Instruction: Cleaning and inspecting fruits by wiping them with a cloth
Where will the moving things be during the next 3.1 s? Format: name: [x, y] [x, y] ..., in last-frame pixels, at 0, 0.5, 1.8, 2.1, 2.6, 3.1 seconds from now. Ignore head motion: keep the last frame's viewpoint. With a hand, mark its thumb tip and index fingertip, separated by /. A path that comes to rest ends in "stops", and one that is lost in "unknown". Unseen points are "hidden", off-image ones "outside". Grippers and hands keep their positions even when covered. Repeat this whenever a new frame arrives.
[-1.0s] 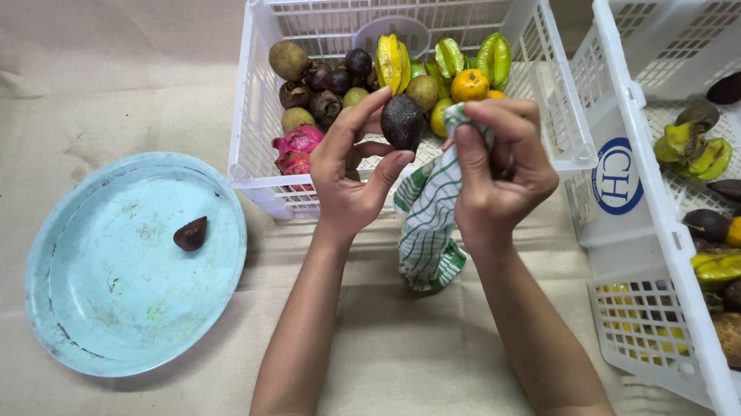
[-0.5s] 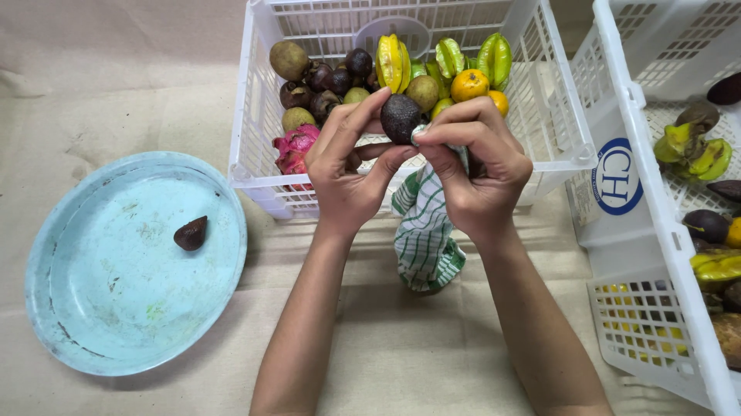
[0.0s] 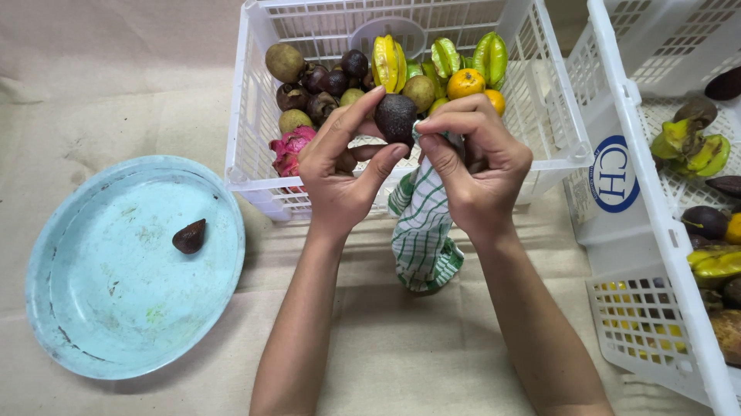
dark brown snake fruit: [396, 118] [384, 118] [372, 114] [396, 119] [417, 124] [416, 122]
green and white checked cloth: [425, 222] [423, 227] [418, 256] stops
left hand: [402, 143]/[373, 89] [395, 139]/[360, 87] [380, 136]/[344, 89] [402, 145]/[367, 89] [412, 143]/[387, 97] [408, 140]/[397, 110]
right hand: [424, 130]/[423, 126] [406, 135]/[403, 138] [389, 270]/[365, 225] [424, 151]/[439, 94] [415, 151]/[430, 100] [420, 147]/[429, 96]

